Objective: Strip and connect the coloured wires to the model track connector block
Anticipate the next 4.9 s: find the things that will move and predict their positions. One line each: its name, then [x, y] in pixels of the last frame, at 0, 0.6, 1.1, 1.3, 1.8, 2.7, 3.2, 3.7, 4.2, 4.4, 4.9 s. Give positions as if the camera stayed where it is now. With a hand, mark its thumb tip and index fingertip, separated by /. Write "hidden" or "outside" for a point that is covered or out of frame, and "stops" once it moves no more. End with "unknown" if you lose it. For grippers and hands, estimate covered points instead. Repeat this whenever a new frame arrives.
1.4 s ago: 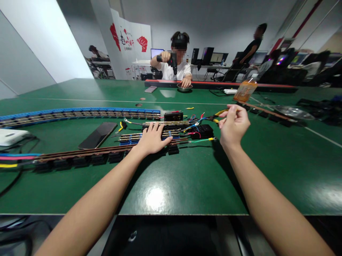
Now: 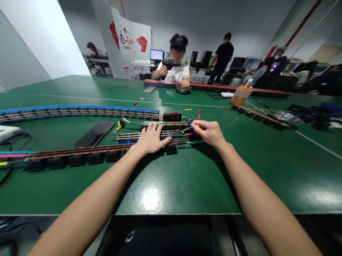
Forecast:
yellow-handled pliers: [197, 128] [199, 126] [209, 120] [209, 121] [206, 119] [198, 129] [196, 130] [183, 138] [183, 140] [184, 139] [193, 132]
right hand: [192, 126]/[190, 126] [196, 123]/[193, 122] [213, 110]/[210, 114] [217, 109]/[213, 114] [207, 114]/[207, 111] [200, 129]/[201, 120] [198, 130]/[198, 122] [176, 145]/[175, 141] [174, 150]/[174, 147] [179, 144]/[177, 139] [194, 130]/[193, 128]

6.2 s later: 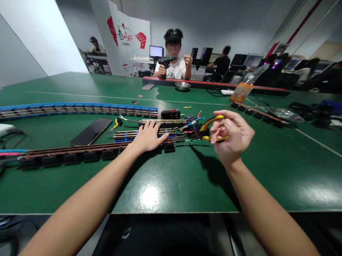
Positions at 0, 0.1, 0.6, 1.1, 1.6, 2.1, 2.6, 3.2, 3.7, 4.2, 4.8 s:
yellow-handled pliers: [207, 129] [206, 129] [206, 130] [202, 130] [201, 133] [200, 133] [202, 133] [204, 134] [203, 131] [197, 131] [196, 130]
right hand: [225, 120]/[216, 114] [223, 120]/[214, 115] [222, 118]/[213, 115] [215, 112]/[206, 119] [209, 119]/[202, 125] [209, 120]/[202, 121] [220, 109]/[209, 117] [214, 113]/[214, 118] [199, 124]/[207, 115] [196, 128]/[205, 114] [190, 136]/[190, 137]

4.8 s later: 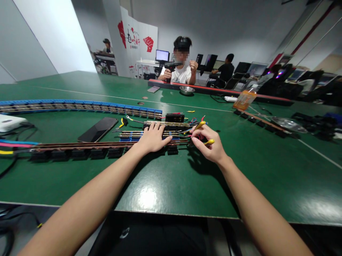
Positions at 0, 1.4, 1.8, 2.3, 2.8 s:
yellow-handled pliers: [200, 134] [193, 137] [194, 140] [187, 146] [192, 143]
right hand: [194, 139]/[194, 140] [184, 139]/[192, 137] [188, 140]/[185, 133] [186, 146]/[175, 142] [185, 144]/[181, 136]

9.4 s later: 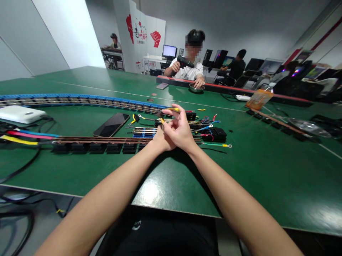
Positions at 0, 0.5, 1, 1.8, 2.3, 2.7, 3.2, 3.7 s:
yellow-handled pliers: [167, 115] [225, 119] [217, 129] [198, 146] [193, 150] [194, 149] [206, 141] [210, 135]
left hand: [178, 136]/[179, 127] [185, 135]/[177, 124] stops
right hand: [164, 124]/[170, 104] [222, 128]/[240, 111] [221, 131]/[223, 117] [191, 145]/[186, 140] [187, 151]/[181, 146] [187, 149]/[182, 145] [199, 140]/[200, 135] [206, 133]/[207, 128]

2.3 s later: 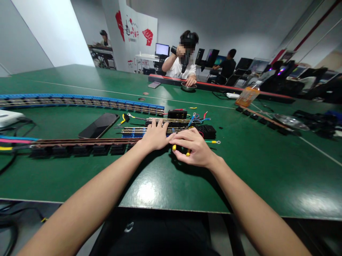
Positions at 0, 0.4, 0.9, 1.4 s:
yellow-handled pliers: [181, 148] [182, 147] [193, 139] [197, 133]
right hand: [176, 150]/[169, 145] [176, 147]/[170, 143] [187, 137]/[187, 133] [193, 131]/[194, 126]

